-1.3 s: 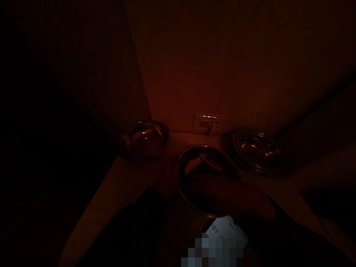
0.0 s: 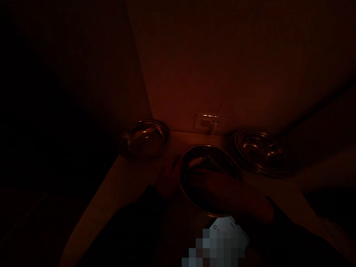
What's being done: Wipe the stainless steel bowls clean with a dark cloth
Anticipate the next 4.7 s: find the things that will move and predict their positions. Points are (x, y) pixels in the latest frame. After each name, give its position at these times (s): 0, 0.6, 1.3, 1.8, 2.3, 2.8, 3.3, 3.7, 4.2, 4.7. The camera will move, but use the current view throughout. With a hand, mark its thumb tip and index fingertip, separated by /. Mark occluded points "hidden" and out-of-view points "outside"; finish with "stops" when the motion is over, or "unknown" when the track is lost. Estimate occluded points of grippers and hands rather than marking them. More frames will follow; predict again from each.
dark cloth: (204, 174) (208, 168) (203, 173) (204, 174) (209, 169) (210, 170) (208, 170) (207, 175) (205, 176) (208, 169)
right hand: (201, 189)/(183, 187) (201, 175)/(189, 165) (198, 183)/(184, 178) (200, 185)/(186, 182) (205, 178)/(193, 171) (204, 179)/(193, 173) (202, 180)/(190, 174) (201, 188)/(191, 188) (200, 192)/(187, 194) (201, 177)/(190, 166)

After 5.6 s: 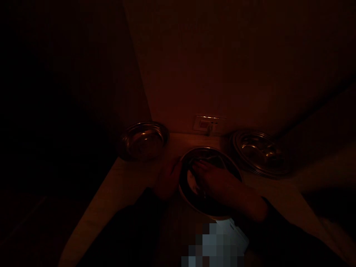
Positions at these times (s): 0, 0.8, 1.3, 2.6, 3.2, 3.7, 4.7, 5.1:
dark cloth: (207, 171) (208, 168) (204, 177) (208, 171) (200, 176) (204, 180) stops
right hand: (200, 180)/(189, 167) (200, 178)/(191, 163) (200, 193)/(181, 185) (201, 177)/(192, 169) (197, 187)/(183, 179) (199, 194)/(188, 192) (200, 189)/(192, 188) (200, 189)/(191, 187)

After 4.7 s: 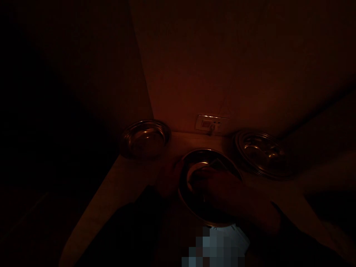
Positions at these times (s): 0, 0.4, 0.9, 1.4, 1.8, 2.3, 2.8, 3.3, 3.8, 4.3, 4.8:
right hand: (201, 188)/(193, 187) (201, 189)/(192, 186) (201, 186)/(191, 183) (203, 184)/(194, 181) (202, 182)/(192, 178) (200, 187)/(190, 184) (199, 186)/(190, 184) (199, 188)/(189, 183) (209, 186)/(200, 179) (208, 195)/(194, 192) (212, 204)/(198, 206)

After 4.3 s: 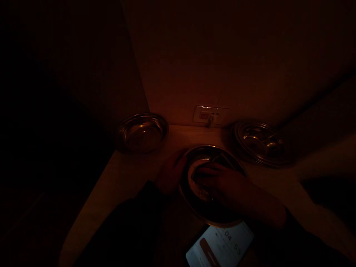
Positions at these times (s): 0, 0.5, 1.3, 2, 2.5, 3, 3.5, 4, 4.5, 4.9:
dark cloth: (211, 174) (211, 176) (208, 175) (212, 172) (211, 173) (208, 172) (211, 168) (209, 168) (206, 165) (206, 165)
right hand: (208, 186)/(194, 184) (212, 195)/(199, 197) (205, 186)/(191, 184) (211, 178)/(199, 174) (206, 180)/(195, 176) (204, 178)/(193, 174) (205, 176)/(194, 170) (202, 175)/(189, 173) stops

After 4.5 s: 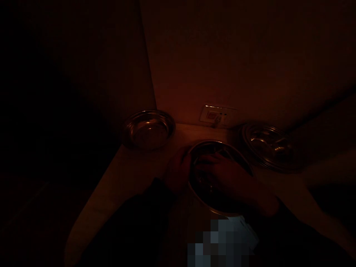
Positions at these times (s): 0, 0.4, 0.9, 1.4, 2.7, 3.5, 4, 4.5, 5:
dark cloth: (212, 165) (212, 165) (213, 166) (213, 166) (214, 173) (213, 173) (212, 178) (213, 171) (212, 172)
right hand: (207, 174)/(195, 171) (206, 175)/(195, 172) (208, 174)/(195, 170) (210, 172)/(197, 167) (213, 184)/(201, 183) (208, 182)/(199, 178) (208, 184)/(200, 180) (209, 179)/(200, 173) (218, 186)/(200, 166)

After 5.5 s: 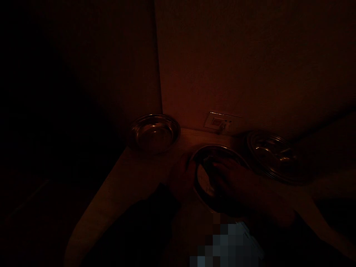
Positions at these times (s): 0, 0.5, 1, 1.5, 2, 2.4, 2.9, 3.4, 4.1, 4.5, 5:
dark cloth: (218, 171) (219, 171) (221, 172) (223, 172) (216, 180) (221, 171) (215, 182) (220, 170) (218, 174) stops
right hand: (215, 175)/(210, 165) (213, 175)/(205, 166) (217, 179)/(211, 163) (221, 176)/(211, 165) (213, 190)/(197, 182) (218, 175)/(210, 166) (216, 195)/(200, 194) (214, 175)/(204, 166) (214, 180)/(202, 172) stops

